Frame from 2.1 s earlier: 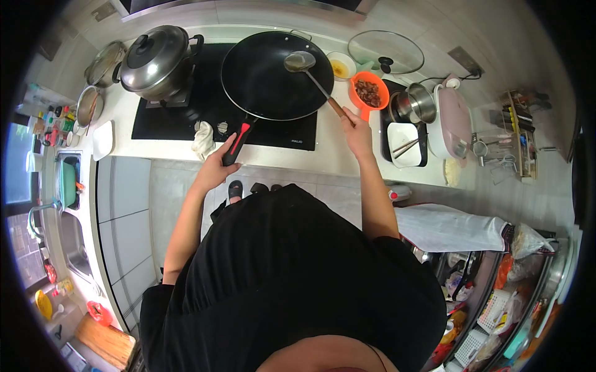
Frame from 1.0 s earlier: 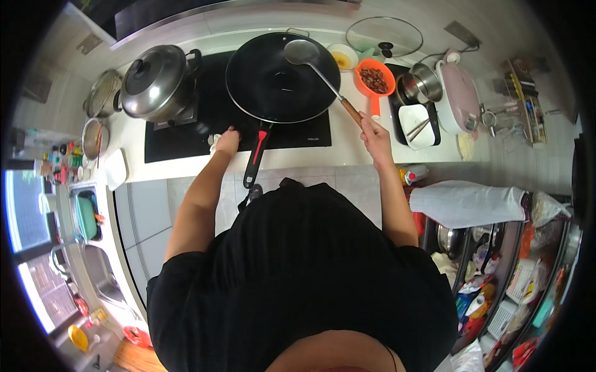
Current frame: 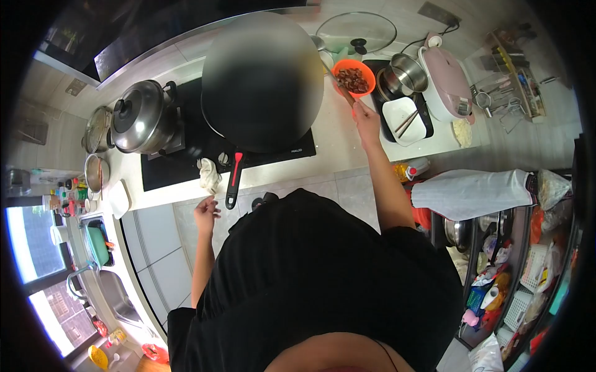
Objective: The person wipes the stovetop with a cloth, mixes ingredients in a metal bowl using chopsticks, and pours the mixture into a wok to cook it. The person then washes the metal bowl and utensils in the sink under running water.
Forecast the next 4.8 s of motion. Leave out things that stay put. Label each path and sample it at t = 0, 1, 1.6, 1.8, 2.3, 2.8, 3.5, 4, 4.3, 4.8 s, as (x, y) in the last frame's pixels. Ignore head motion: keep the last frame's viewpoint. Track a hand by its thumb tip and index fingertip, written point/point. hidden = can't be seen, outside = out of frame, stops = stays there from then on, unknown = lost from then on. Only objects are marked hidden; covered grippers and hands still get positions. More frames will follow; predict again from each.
wooden-handled ladle: (335, 78) (335, 81) (338, 81) (338, 77) (342, 71) (342, 68) (331, 64) (297, 99) (294, 97) (281, 88)
left hand: (213, 201)/(214, 196) (211, 232)/(212, 227) (210, 228)/(211, 223) (210, 227)/(211, 222) (211, 227)/(212, 222) (211, 227)/(212, 222) (211, 229)/(212, 224) (204, 235)/(205, 230) (200, 236)/(201, 232) (198, 238)/(199, 233)
right hand: (355, 104)/(355, 100) (353, 98)/(354, 96) (359, 101)/(360, 99) (362, 99)/(361, 97) (368, 94)/(366, 91) (369, 92)/(368, 89) (366, 90)/(364, 86) (333, 120)/(332, 114) (325, 122)/(325, 114) (316, 116)/(306, 105)

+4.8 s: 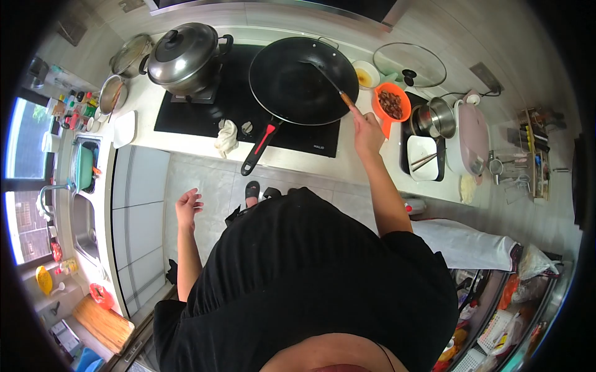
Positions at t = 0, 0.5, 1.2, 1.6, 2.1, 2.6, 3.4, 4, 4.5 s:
off-white cloth: (226, 137) (226, 137) (226, 137) (226, 137) (226, 137) (226, 137) (226, 137) (226, 137) (243, 132)
white-grey rag: hidden hidden (102, 272) (102, 272) (102, 272) (102, 272) (103, 267) (98, 255) hidden
left hand: (195, 194)/(197, 190) (247, 171)/(245, 160) (216, 191)/(219, 179) (133, 233)/(134, 226) (112, 223)/(114, 218) (98, 223)/(101, 221) (99, 271)/(96, 270) (94, 253)/(92, 251) (96, 202)/(97, 198)
right hand: (357, 121)/(353, 108) (362, 128)/(352, 115) (334, 100)/(342, 74) (137, 125)/(131, 102) (103, 141)/(100, 133) (99, 168)/(97, 166) (73, 206)/(72, 204) (126, 162)/(127, 158) (241, 140)/(254, 134)

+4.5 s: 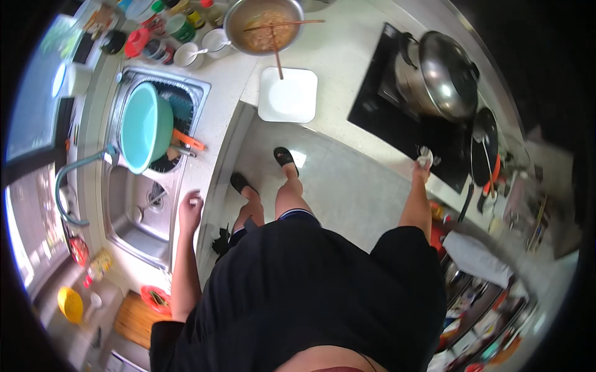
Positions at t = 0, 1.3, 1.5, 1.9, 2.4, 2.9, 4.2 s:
off-white cloth: (425, 158) (174, 194) (172, 225) (159, 257) (156, 260) (151, 289) (153, 282)
steel spatula: (149, 205) (149, 205) (149, 205) (149, 205) (149, 205) (154, 204) (127, 240)
left hand: (200, 201)/(197, 192) (180, 159)/(177, 153) (180, 170)/(178, 164) (135, 249)/(129, 244) (147, 262)/(148, 256) (149, 287)/(145, 291) (119, 253)/(118, 244)
right hand: (416, 161)/(427, 161) (186, 205)/(175, 190) (184, 237)/(169, 223) (158, 260)/(155, 255) (147, 253)/(148, 250) (166, 202)/(166, 196) (114, 154)/(116, 151)

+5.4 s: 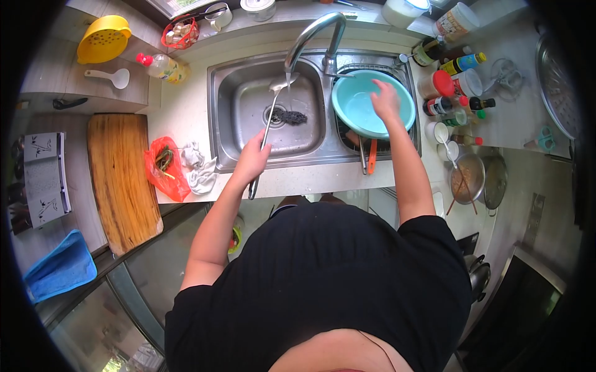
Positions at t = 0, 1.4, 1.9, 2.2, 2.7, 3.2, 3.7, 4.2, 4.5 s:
steel spatula: (266, 130) (336, 132) (364, 131) (356, 127) (361, 102) (286, 130) (277, 131) (279, 133) (283, 130)
all-steel ladle: (362, 155) (362, 155) (362, 155) (368, 123) (368, 102) (287, 123) (272, 130) (279, 127) (283, 126)
turquoise plastic basin: (372, 103) (438, 111) (439, 130) (439, 131) (437, 126) (428, 120) (416, 111) (418, 120) (422, 122)
left hand: (269, 145)/(270, 130) (340, 146)/(343, 138) (370, 144)/(364, 136) (367, 148)/(355, 131) (346, 134)/(346, 120) (263, 163)/(266, 142) (263, 163)/(264, 152) (282, 139)/(284, 138) (286, 139)/(289, 137)
right hand: (374, 94)/(375, 81) (470, 130)/(487, 122) (472, 150)/(488, 141) (473, 150)/(488, 142) (472, 145)/(487, 137) (463, 138)/(479, 129) (452, 130)/(469, 119) (454, 139)/(470, 129) (457, 143)/(474, 133)

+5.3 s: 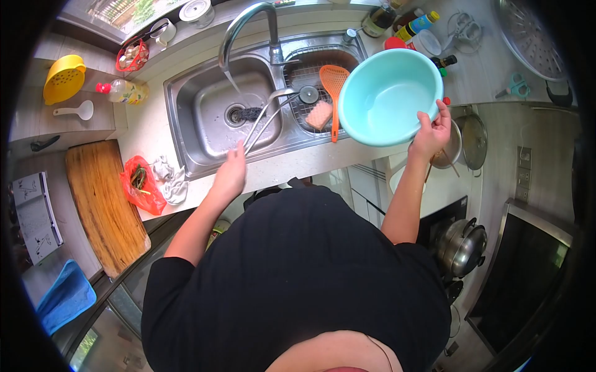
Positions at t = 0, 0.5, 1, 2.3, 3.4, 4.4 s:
steel spatula: (262, 129) (312, 89) (315, 120) (316, 141) (316, 141) hidden
all-steel ladle: (255, 124) (306, 84) (319, 115) (318, 141) (318, 141) hidden
turquoise plastic basin: (390, 98) (389, 99) (352, 79) (351, 97) stops
metal bowl of marinated meat: (448, 145) (448, 145) (448, 145) (448, 145) (448, 145) (455, 167)
pair of wooden chopsticks: (446, 159) (446, 159) (446, 159) (446, 159) (446, 159) (460, 189)
chrome faucet lever: (288, 62) (288, 62) (288, 62) (292, 55) (306, 68) (306, 68)
left hand: (236, 169)/(239, 142) (301, 110)/(298, 90) (319, 129)/(317, 109) (293, 46)/(298, 50) (400, 167)/(402, 163) (434, 160)/(438, 155)
right hand: (420, 111)/(436, 100) (407, 114)/(413, 100) (337, 101)/(332, 96) (330, 262)/(328, 254) (391, 236)/(408, 227) (459, 192)/(458, 191)

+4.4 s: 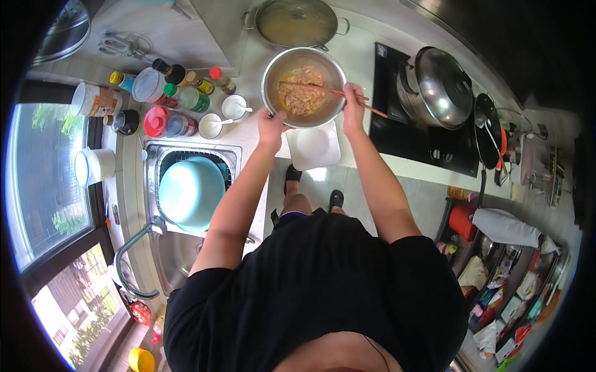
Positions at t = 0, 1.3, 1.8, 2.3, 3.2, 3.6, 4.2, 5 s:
metal bowl of marinated meat: (304, 87) (428, 196) (433, 204) (433, 193) (435, 191) (440, 190) (441, 195) (435, 184)
pair of wooden chopsticks: (335, 93) (443, 235) (449, 238) (439, 239) (463, 223) (475, 225) (461, 230) (469, 233)
left hand: (284, 115)/(282, 104) (411, 210)/(411, 192) (419, 220)/(417, 199) (419, 212)/(419, 189) (425, 209)/(427, 181) (432, 206)/(433, 181) (433, 208)/(435, 183) (428, 201)/(430, 175)
right hand: (346, 87)/(345, 85) (449, 243)/(447, 240) (454, 240)/(455, 237) (446, 240)/(447, 236) (463, 228)/(461, 225) (477, 231)/(476, 227) (471, 237)/(466, 235) (477, 236)/(471, 236)

